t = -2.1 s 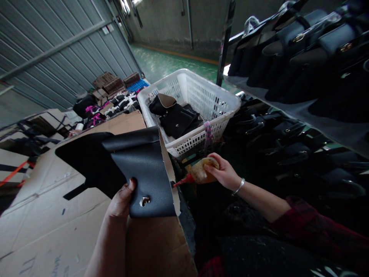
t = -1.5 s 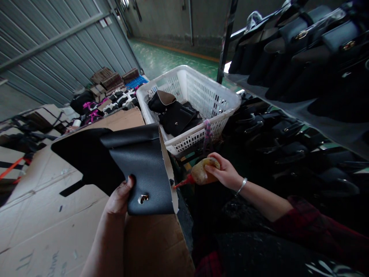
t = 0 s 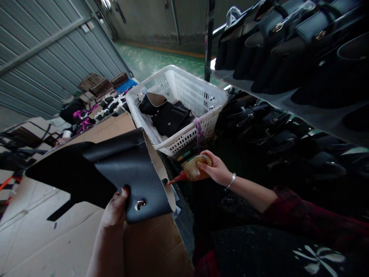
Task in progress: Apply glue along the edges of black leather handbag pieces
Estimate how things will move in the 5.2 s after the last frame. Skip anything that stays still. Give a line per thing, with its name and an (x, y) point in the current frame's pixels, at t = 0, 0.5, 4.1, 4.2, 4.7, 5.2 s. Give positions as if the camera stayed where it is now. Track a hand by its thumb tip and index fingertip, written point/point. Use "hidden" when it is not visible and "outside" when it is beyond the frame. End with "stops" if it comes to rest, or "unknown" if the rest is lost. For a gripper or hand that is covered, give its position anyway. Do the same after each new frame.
black leather handbag: (124, 174) (117, 188) (145, 205) stops
glue bottle with red nozzle: (194, 168) (196, 162) (213, 161) (211, 159) (199, 151) (200, 154)
left hand: (127, 187)/(135, 181) (128, 212)/(126, 207) (130, 226)/(132, 228) (130, 227)/(132, 228) (132, 223)/(133, 221) (133, 223)/(133, 223)
right hand: (197, 163)/(200, 159) (198, 159)/(202, 156) (215, 156)/(218, 154) (212, 153)/(216, 151) (199, 146)/(203, 144) (201, 149)/(204, 147)

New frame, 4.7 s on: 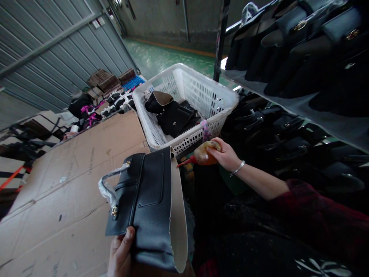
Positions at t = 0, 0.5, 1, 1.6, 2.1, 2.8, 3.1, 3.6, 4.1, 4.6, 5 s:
black leather handbag: (148, 208) (148, 207) (148, 206) (148, 207) (149, 204) (149, 204) (149, 204) (150, 203) (151, 200) stops
glue bottle with red nozzle: (204, 154) (205, 157) (203, 151) (201, 150) (204, 160) (212, 181) (211, 163) (208, 169) (214, 184) (217, 178) (215, 183)
left hand: (134, 224)/(135, 221) (135, 224)/(134, 223) (135, 224)/(134, 227) (136, 222)/(135, 224) (136, 221)/(133, 224) (135, 222)/(130, 227) (136, 222)/(131, 225) (137, 221)/(131, 228) (138, 222)/(133, 220) (140, 222)/(134, 226) (139, 221)/(136, 221)
right hand: (206, 149)/(209, 147) (207, 152)/(210, 150) (205, 146)/(209, 145) (204, 145)/(207, 143) (206, 154)/(209, 152) (213, 174)/(215, 171) (214, 157)/(217, 154) (210, 163)/(213, 160) (214, 176)/(216, 173) (218, 172)/(222, 168) (215, 176)/(218, 172)

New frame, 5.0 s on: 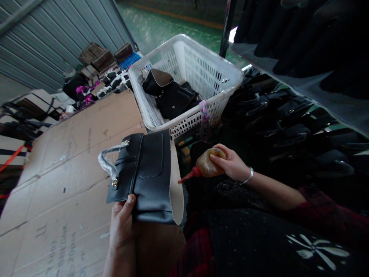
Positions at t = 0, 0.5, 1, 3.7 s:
black leather handbag: (148, 176) (149, 174) (153, 170) (129, 170)
glue bottle with red nozzle: (208, 163) (212, 177) (217, 181) (207, 151)
left hand: (134, 193)/(132, 194) (136, 193)/(134, 192) (144, 187)/(151, 189) (112, 192)/(98, 198)
right hand: (209, 156)/(212, 153) (212, 170)/(215, 165) (214, 177)/(203, 172) (212, 146)/(215, 145)

